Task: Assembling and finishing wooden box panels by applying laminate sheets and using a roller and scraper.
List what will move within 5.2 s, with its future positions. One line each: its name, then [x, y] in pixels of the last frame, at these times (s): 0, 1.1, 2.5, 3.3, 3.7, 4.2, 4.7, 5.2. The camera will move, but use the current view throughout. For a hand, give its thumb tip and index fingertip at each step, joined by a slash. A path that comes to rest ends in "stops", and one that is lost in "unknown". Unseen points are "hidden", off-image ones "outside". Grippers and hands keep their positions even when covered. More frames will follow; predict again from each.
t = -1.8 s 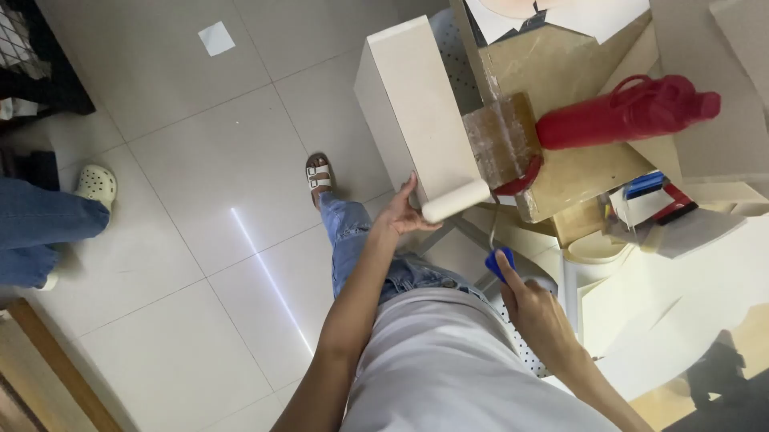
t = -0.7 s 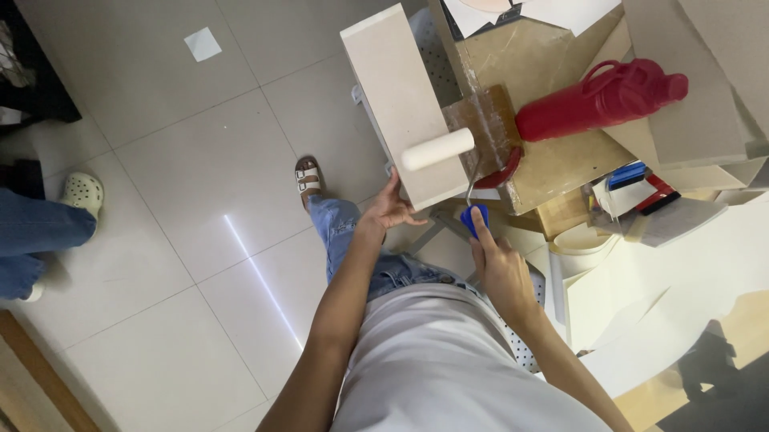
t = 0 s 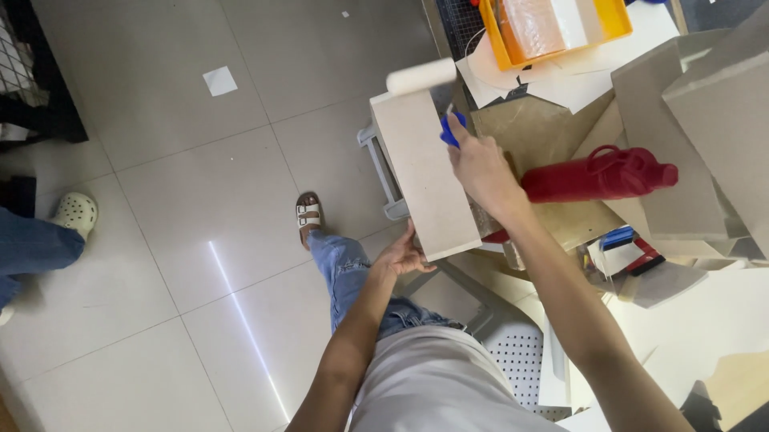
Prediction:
paint roller with blue handle: [442, 102] [426, 113] [472, 222] [471, 220] [485, 257] [484, 282] [530, 260] [527, 36]
beige wooden box: [424, 172] [423, 176] [413, 167] [418, 168] [410, 162] [411, 165] stops
left hand: [411, 218]/[424, 224] [414, 220]/[418, 225] [412, 217]/[402, 225] [408, 221]/[416, 229] [405, 216]/[408, 224] [404, 215]/[400, 231] [407, 218]/[398, 230] [385, 224]/[378, 202]
right hand: [448, 156]/[442, 127] [434, 157]/[428, 130] [482, 270]/[480, 241] [491, 271]/[480, 237] [502, 320]/[498, 285] [502, 339]/[498, 306] [532, 310]/[554, 277] [513, 49]/[542, 38]

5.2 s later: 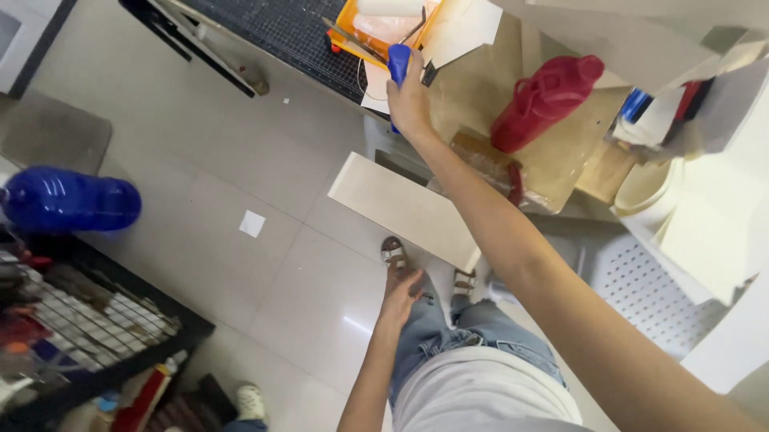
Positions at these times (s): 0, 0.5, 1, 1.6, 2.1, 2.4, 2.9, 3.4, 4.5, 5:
paint roller with blue handle: [400, 50] [397, 34] stops
beige wooden box: [405, 211] [405, 211] [413, 208] [415, 210] [417, 210] [419, 210] [420, 210] [422, 209] [413, 217] [413, 217]
left hand: [422, 272]/[405, 255] [343, 229]/[315, 178] [345, 216]/[337, 160] [346, 216]/[339, 162] [350, 209]/[345, 167] [349, 206]/[345, 167] [359, 196]/[355, 165] [365, 189]/[358, 165] [336, 207]/[315, 178] unknown
right hand: [394, 81]/[409, 51] [504, 269]/[517, 257] [492, 261]/[505, 251] [498, 248]/[509, 236] [498, 241]/[508, 230] [498, 241]/[506, 229] [494, 249]/[501, 233] [491, 249]/[499, 234] [498, 265]/[497, 269] [677, 279]/[653, 288]

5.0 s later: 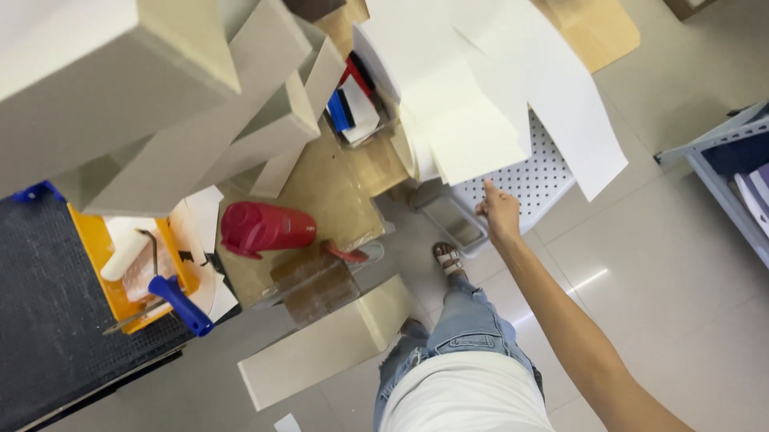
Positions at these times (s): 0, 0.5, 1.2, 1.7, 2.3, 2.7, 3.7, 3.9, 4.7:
long cream laminate sheet: [457, 114] [457, 114] [457, 114] [420, 137] [444, 119] [440, 116] [442, 114] [443, 118] [461, 74]
wide white laminate sheet: [511, 60] [511, 60] [533, 21] [530, 11] [518, 8] outside stops
right hand: [487, 181]/[484, 203] [534, 123]/[561, 106] [516, 112]/[535, 93] [496, 96]/[495, 77] [501, 138]/[477, 123] [495, 147]/[481, 127] [502, 148]/[499, 136] [498, 160]/[499, 147] [503, 98]/[504, 91]

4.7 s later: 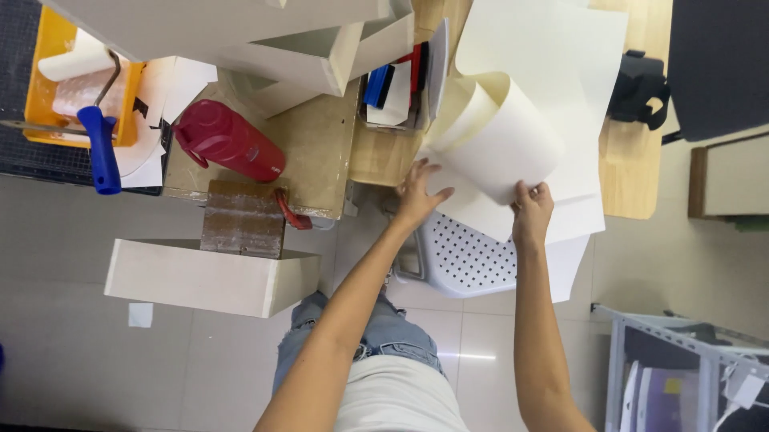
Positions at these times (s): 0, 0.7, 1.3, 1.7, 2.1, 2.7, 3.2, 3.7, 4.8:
long cream laminate sheet: hidden [424, 187] [416, 204] [348, 250] [203, 425] [143, 415] [232, 351] [257, 359] [187, 276]
long cream laminate sheet: [505, 138] [465, 181] [487, 178] [486, 188] stops
left hand: [453, 189]/[434, 163] [410, 249]/[408, 244] [365, 270]/[371, 267] outside outside outside outside/[38, 337] [77, 358]/[127, 336] [91, 295]/[99, 289]
right hand: [522, 184]/[526, 179] [488, 230]/[496, 228] [517, 207]/[524, 205] [442, 222]/[458, 190] [268, 407]/[272, 397] outside [272, 327]/[270, 319] [300, 309]/[284, 298] [252, 258]/[261, 254]

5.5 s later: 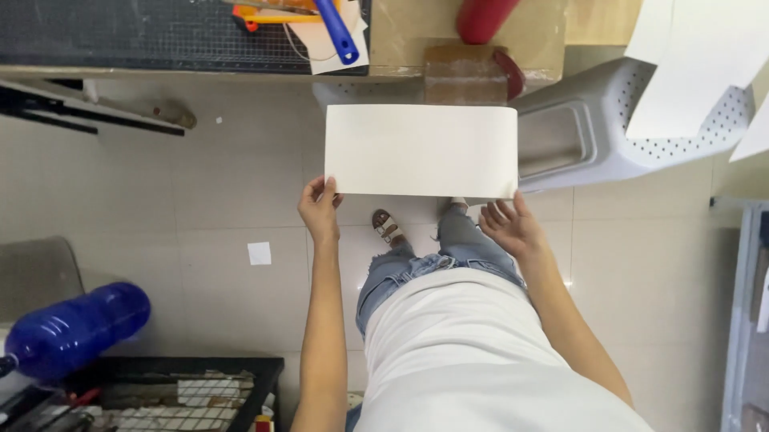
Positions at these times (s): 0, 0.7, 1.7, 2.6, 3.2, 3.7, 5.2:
beige wooden box: [409, 155] [409, 155] [409, 155] [409, 155] [409, 155] [409, 155] [490, 149]
long cream laminate sheet: [423, 150] [468, 142] [471, 144] [481, 147] [504, 145] stops
left hand: [331, 178]/[327, 177] [380, 177]/[374, 175] [379, 174]/[374, 174] [395, 147]/[394, 153] [421, 177]/[408, 169] [421, 163]/[417, 164] [430, 188]/[426, 197]
right hand: [519, 189]/[501, 200] [554, 177]/[554, 178] [554, 179]/[555, 183] [571, 167]/[571, 172] [562, 167]/[609, 179] [412, 137]/[409, 107] [479, 182]/[479, 151]

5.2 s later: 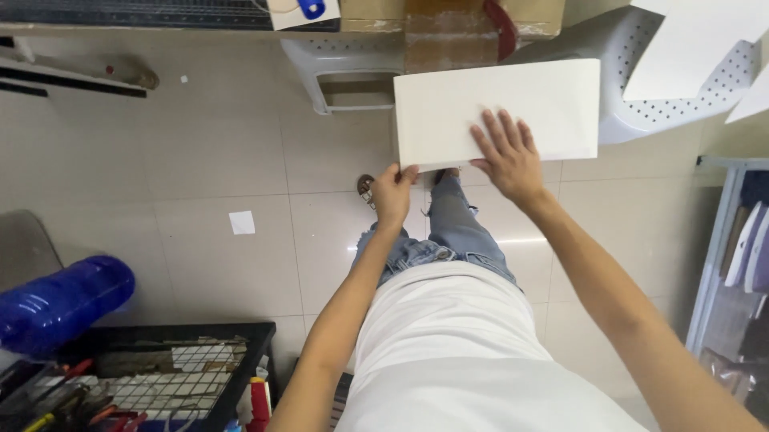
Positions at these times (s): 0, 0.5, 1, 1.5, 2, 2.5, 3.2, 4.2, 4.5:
beige wooden box: [481, 120] [489, 120] [450, 112] [423, 121] [425, 116] [422, 120] [422, 120] [485, 124] [479, 125]
long cream laminate sheet: [497, 113] [490, 115] [448, 110] [420, 121] [423, 114] [423, 117] [420, 116] [489, 122] [473, 133]
left hand: [416, 165]/[412, 175] [409, 160]/[408, 166] [412, 170]/[396, 117] [481, 163]/[480, 87] [467, 158]/[482, 124] [300, 179]/[281, 138] [340, 152]/[311, 136] [410, 116]/[381, 109] [409, 127]/[392, 130]
right hand: [468, 160]/[469, 124] [602, 170]/[600, 166] [536, 142]/[560, 146] [512, 143]/[528, 139] [521, 147]/[525, 147] [548, 158]/[539, 160] [476, 148]/[477, 126] [483, 116]/[490, 84] outside

